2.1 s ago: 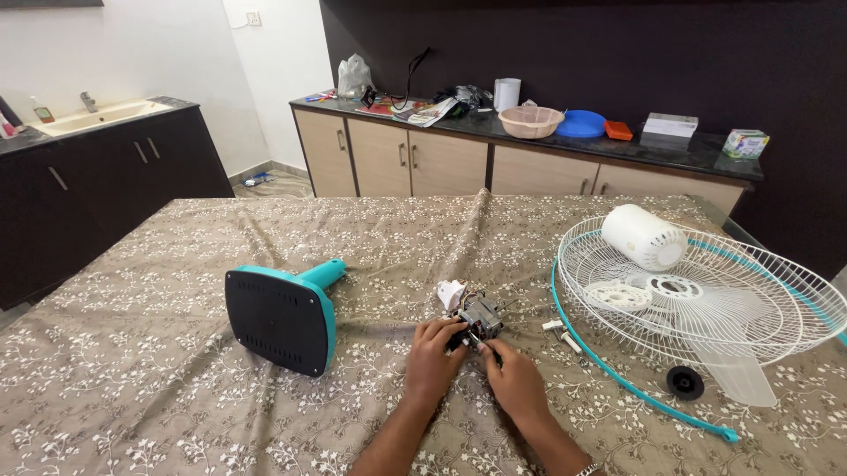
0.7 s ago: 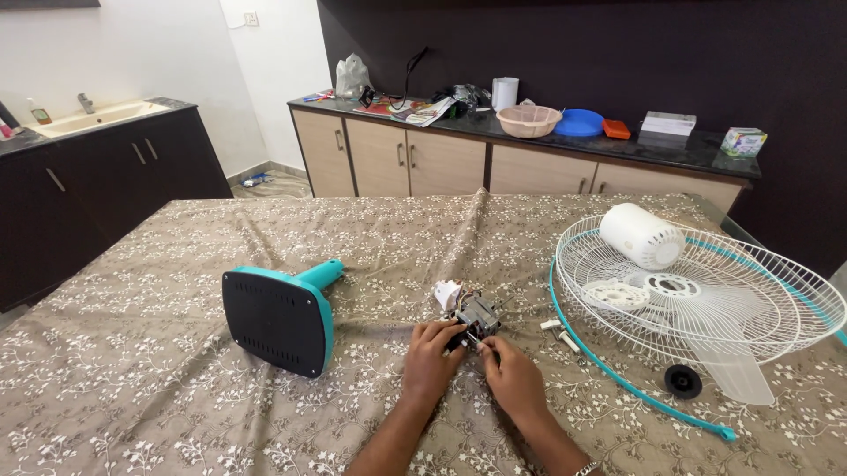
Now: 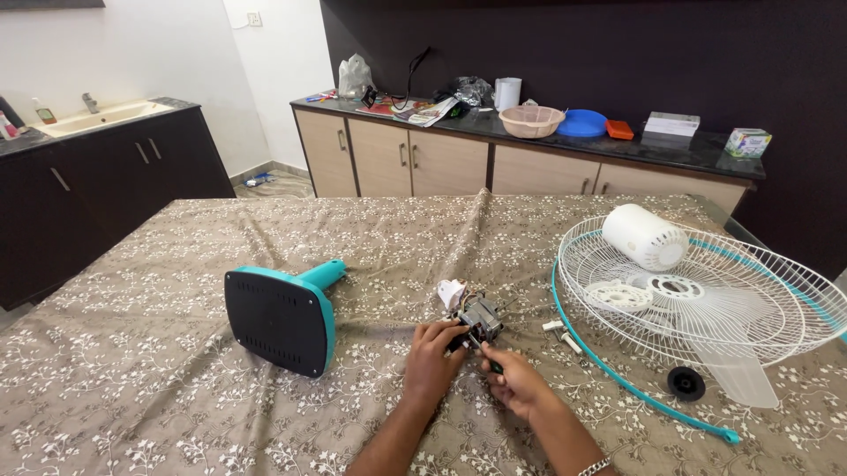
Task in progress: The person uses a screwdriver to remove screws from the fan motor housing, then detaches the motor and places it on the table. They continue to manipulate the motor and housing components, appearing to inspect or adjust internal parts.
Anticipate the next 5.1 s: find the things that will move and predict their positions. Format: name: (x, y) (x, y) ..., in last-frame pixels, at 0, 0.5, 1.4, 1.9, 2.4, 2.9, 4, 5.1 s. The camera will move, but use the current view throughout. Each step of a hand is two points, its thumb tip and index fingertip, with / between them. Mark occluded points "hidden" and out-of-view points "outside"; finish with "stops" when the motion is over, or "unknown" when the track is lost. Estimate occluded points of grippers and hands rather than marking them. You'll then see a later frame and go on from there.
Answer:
green-handled screwdriver: (488, 357) (554, 330) (549, 341) (514, 348) (508, 355) (499, 350) (483, 352) (481, 352)
left hand: (466, 350)/(463, 329) (454, 342)/(456, 316) (448, 329)/(447, 320) (445, 327)/(447, 321) (446, 328)/(445, 316) (447, 332)/(449, 318) (468, 361)/(466, 323) (465, 366)/(469, 323)
right hand: (485, 345)/(480, 355) (545, 336)/(552, 335) (547, 346)/(548, 343) (505, 356)/(505, 344) (502, 362)/(499, 354) (490, 359)/(491, 361) (476, 360)/(473, 351) (469, 363)/(474, 354)

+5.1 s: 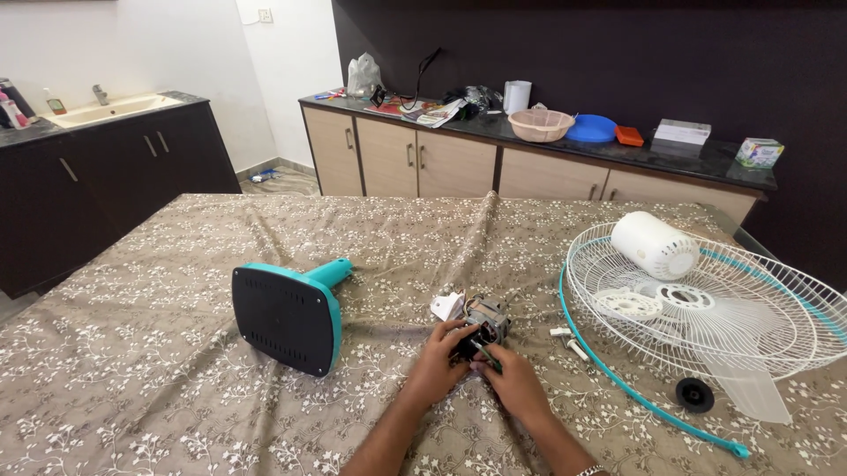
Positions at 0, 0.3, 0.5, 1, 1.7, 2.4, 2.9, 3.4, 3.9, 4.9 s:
left hand: (471, 369)/(477, 326) (470, 367)/(476, 325) (474, 367)/(478, 326) (463, 357)/(456, 321) (459, 357)/(458, 326) (465, 360)/(464, 325) stops
right hand: (475, 366)/(481, 358) (474, 360)/(487, 361) (474, 361)/(492, 368) (493, 355)/(495, 336) (486, 364)/(487, 361) (484, 370)/(489, 361) (485, 374)/(489, 365) (480, 372)/(488, 365) (480, 371)/(484, 364) (479, 369)/(488, 372)

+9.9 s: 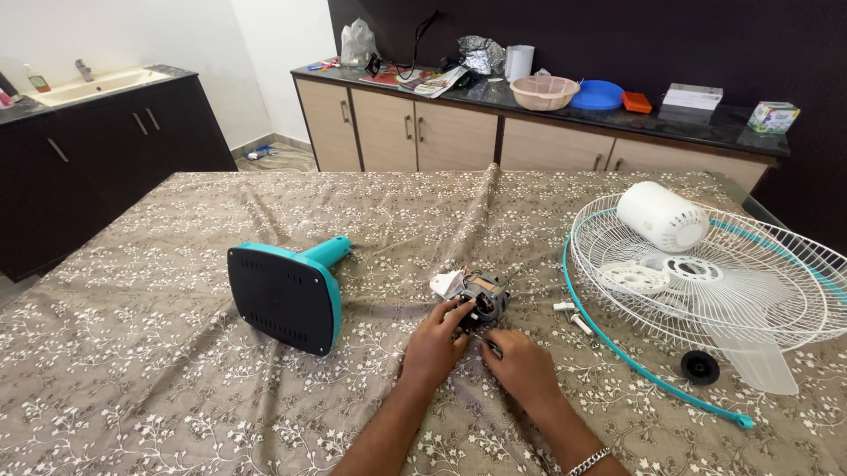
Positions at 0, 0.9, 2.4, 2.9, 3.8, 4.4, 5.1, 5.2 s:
green-handled screwdriver: (488, 344) (483, 337) (549, 325) (560, 335) stops
metal fan motor with white bracket: (480, 300) (479, 300) (483, 306) (492, 305) (509, 293) (498, 306) (488, 308) (487, 308)
left hand: (469, 338)/(470, 302) (471, 339)/(469, 304) (474, 345)/(465, 315) (467, 347)/(472, 316) (454, 317)/(446, 284) (451, 291)/(450, 289) (478, 299)/(428, 294) (476, 298)/(427, 291)
right hand: (482, 344)/(490, 335) (486, 342)/(486, 331) (540, 325)/(547, 313) (490, 338)/(493, 308) (516, 326)/(531, 301) (492, 343)/(508, 319) (495, 350)/(481, 332) (491, 349)/(487, 319)

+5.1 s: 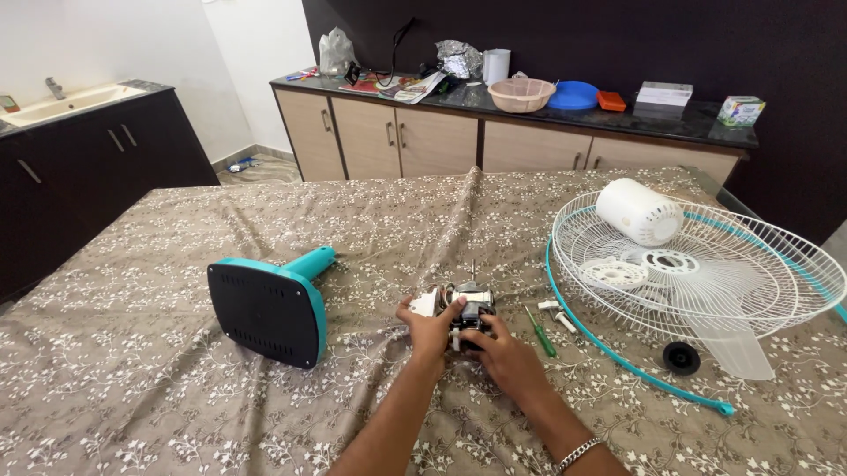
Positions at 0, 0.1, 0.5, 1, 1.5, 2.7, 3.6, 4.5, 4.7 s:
left hand: (460, 302)/(411, 300) (459, 302)/(410, 297) (461, 296)/(402, 288) (448, 295)/(414, 274) (487, 326)/(457, 278) (464, 370)/(441, 293) (468, 341)/(473, 330) (471, 316)/(473, 304) (476, 319)/(480, 308)
right hand: (480, 352)/(465, 336) (476, 352)/(471, 322) (502, 320)/(509, 303) (484, 329)/(498, 302) (494, 327)/(499, 307) (486, 334)/(476, 323) (504, 314)/(521, 304) (479, 327)/(486, 313) (487, 324)/(488, 312)

